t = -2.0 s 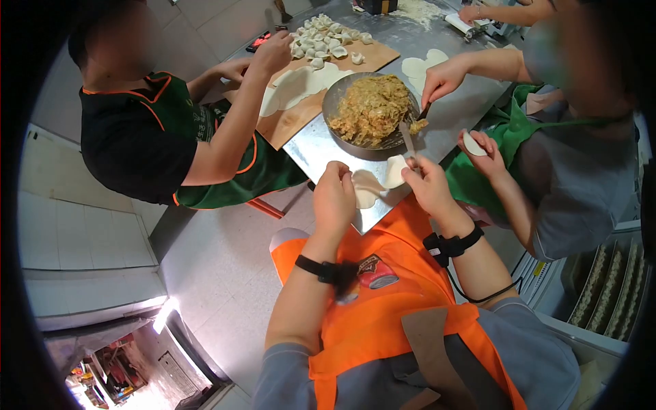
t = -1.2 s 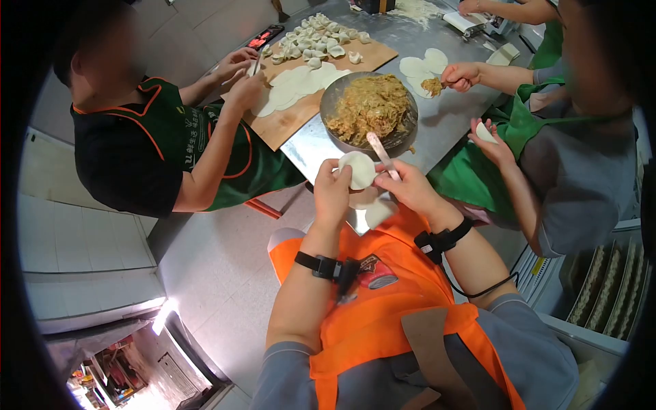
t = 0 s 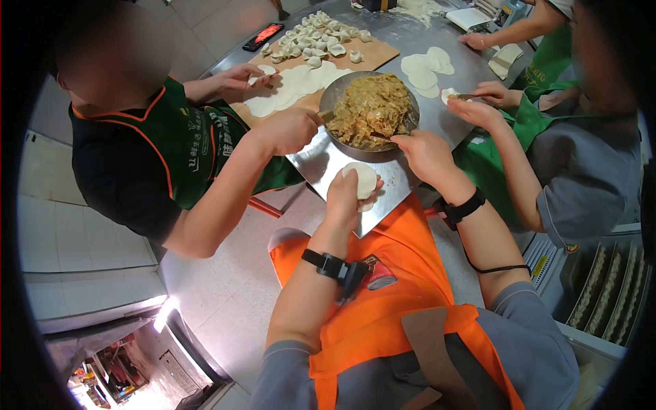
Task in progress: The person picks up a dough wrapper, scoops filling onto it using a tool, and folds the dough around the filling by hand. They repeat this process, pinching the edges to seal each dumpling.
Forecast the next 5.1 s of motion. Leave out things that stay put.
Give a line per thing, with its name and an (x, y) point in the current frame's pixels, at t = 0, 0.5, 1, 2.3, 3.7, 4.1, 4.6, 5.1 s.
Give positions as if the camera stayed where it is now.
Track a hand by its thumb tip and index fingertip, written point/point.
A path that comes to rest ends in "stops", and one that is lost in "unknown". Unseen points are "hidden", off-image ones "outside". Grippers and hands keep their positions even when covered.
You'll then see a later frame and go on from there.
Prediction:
flat metal filling spreader: (387, 138) (364, 161) (389, 143) (361, 202) (415, 168) (460, 280) (486, 321) (507, 358)
round dough wrapper: (359, 180) (352, 158) (335, 168) (356, 184) (383, 203) (428, 308) (472, 392) (493, 407)
left hand: (355, 172)/(364, 168) (330, 150)/(359, 143) (323, 159)/(342, 157) (334, 181)/(356, 173) (402, 203)/(392, 191) (438, 302)/(442, 282) (470, 385)/(480, 379) (498, 407)/(508, 388)
right hand: (403, 146)/(396, 140) (388, 181)/(376, 166) (407, 152)/(400, 145) (385, 198)/(378, 191) (406, 196)/(401, 185) (441, 293)/(445, 288) (474, 393)/(472, 372) (506, 398)/(501, 388)

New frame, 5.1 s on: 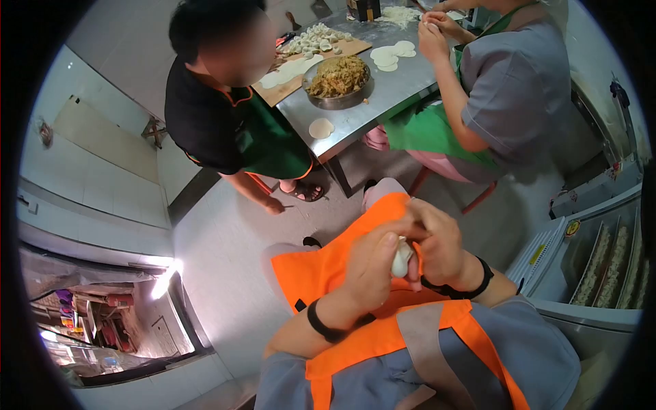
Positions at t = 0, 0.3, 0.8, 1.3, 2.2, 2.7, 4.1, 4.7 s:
flat metal filling spreader: (408, 192) (428, 216) (433, 192) (402, 181) (383, 170) (375, 170) (316, 118) (320, 113)
round dough wrapper: (401, 258) (399, 242) (399, 215) (382, 204) (374, 203) (367, 202) hidden hidden
red stool: hidden hidden hidden hidden hidden hidden (323, 243) (315, 195)
left hand: (398, 242)/(417, 230) (413, 240)/(413, 202) (386, 225)/(382, 219) (369, 203)/(369, 201) (359, 190)/(365, 194) (377, 206)/(376, 199) (349, 262)/(349, 267) (333, 203)/(333, 209)
right hand: (415, 240)/(406, 228) (412, 235)/(410, 228) (406, 204)/(399, 192) (391, 193)/(385, 191) (386, 193)/(384, 192) (375, 191)/(373, 187) (323, 122)/(329, 120) (333, 112)/(335, 111)

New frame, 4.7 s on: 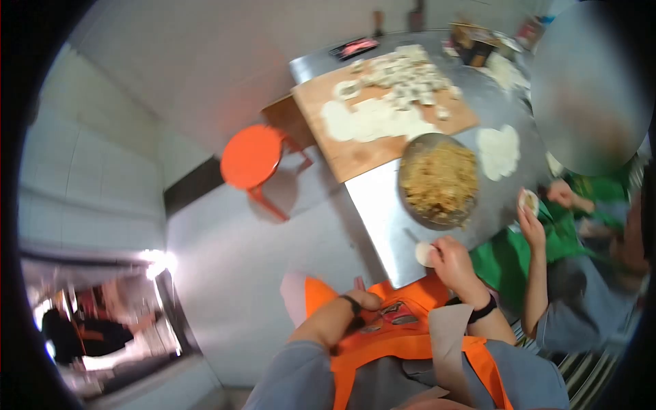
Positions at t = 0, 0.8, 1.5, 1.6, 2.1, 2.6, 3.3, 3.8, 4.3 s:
flat metal filling spreader: (415, 239) (467, 287) (470, 237) (462, 242) (462, 211) (436, 239) (458, 224) (449, 230) (466, 241)
round dough wrapper: (425, 254) (435, 308) (423, 259) (423, 257) (425, 235) (427, 231) (421, 223) (420, 222) (430, 233)
left hand: (380, 305)/(375, 304) (440, 310)/(437, 304) (428, 260)/(434, 250) (428, 259)/(433, 248) (423, 223)/(434, 225) (416, 213)/(433, 218) (408, 214)/(425, 212) (408, 213)/(422, 209) (424, 221)/(439, 223)
right hand: (434, 251)/(435, 247) (451, 312)/(453, 308) (477, 254)/(477, 243) (471, 259)/(470, 247) (477, 226)/(472, 215) (453, 262)/(448, 246) (471, 245)/(469, 234) (467, 246)/(464, 236) (478, 257)/(476, 245)

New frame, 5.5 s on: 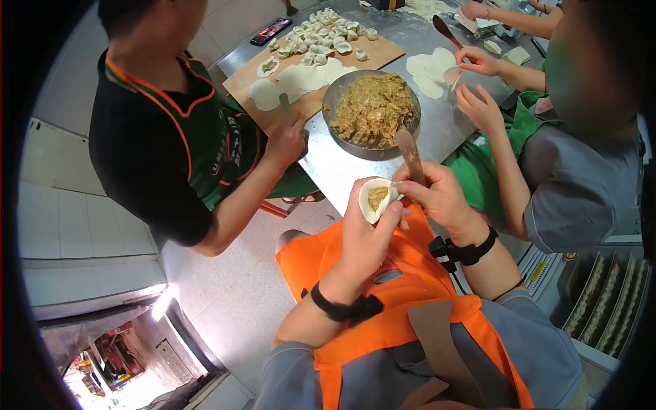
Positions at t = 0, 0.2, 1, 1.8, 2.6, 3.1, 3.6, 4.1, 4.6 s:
flat metal filling spreader: (411, 157) (410, 166) (383, 183) (418, 146) (418, 148) (416, 164) (441, 121) (455, 94) (383, 150)
round dough wrapper: (377, 198) (379, 201) (396, 234) (393, 194) (369, 141) (354, 61) stops
round dough wrapper: hidden hidden hidden (460, 93) (460, 93) (452, 98) (447, 101) (444, 104) (380, 178)
left hand: (395, 203)/(390, 185) (385, 197)/(389, 178) (389, 203)/(415, 205) (389, 190)/(387, 187) (374, 131)/(396, 145) (385, 175)/(393, 176) (373, 189)/(381, 189) (373, 188)/(380, 190) (367, 178)/(366, 181)
right hand: (399, 186)/(396, 181) (396, 192)/(398, 188) (400, 205)/(397, 203) (409, 180)/(406, 177) (426, 174)/(419, 174) (425, 185)/(423, 188) (453, 109)/(459, 103) (446, 96)/(450, 98) (384, 175)/(381, 178)

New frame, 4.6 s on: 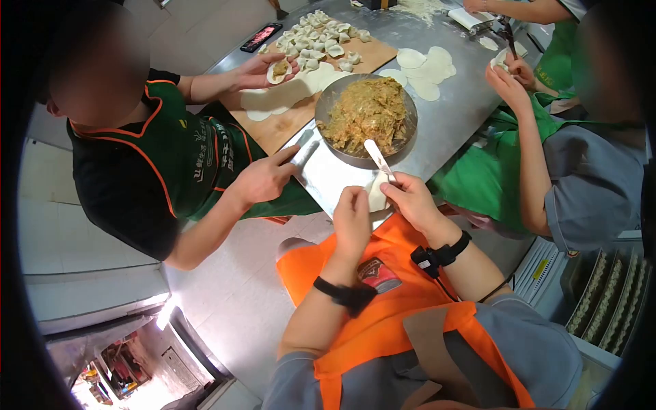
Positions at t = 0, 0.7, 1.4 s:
round dough wrapper: (377, 193) (390, 194) (377, 166)
left hand: (364, 190)/(363, 193) (385, 194)/(386, 193) (354, 152)/(371, 153)
right hand: (381, 187)/(378, 189) (397, 168)/(396, 163) (407, 172)/(394, 158)

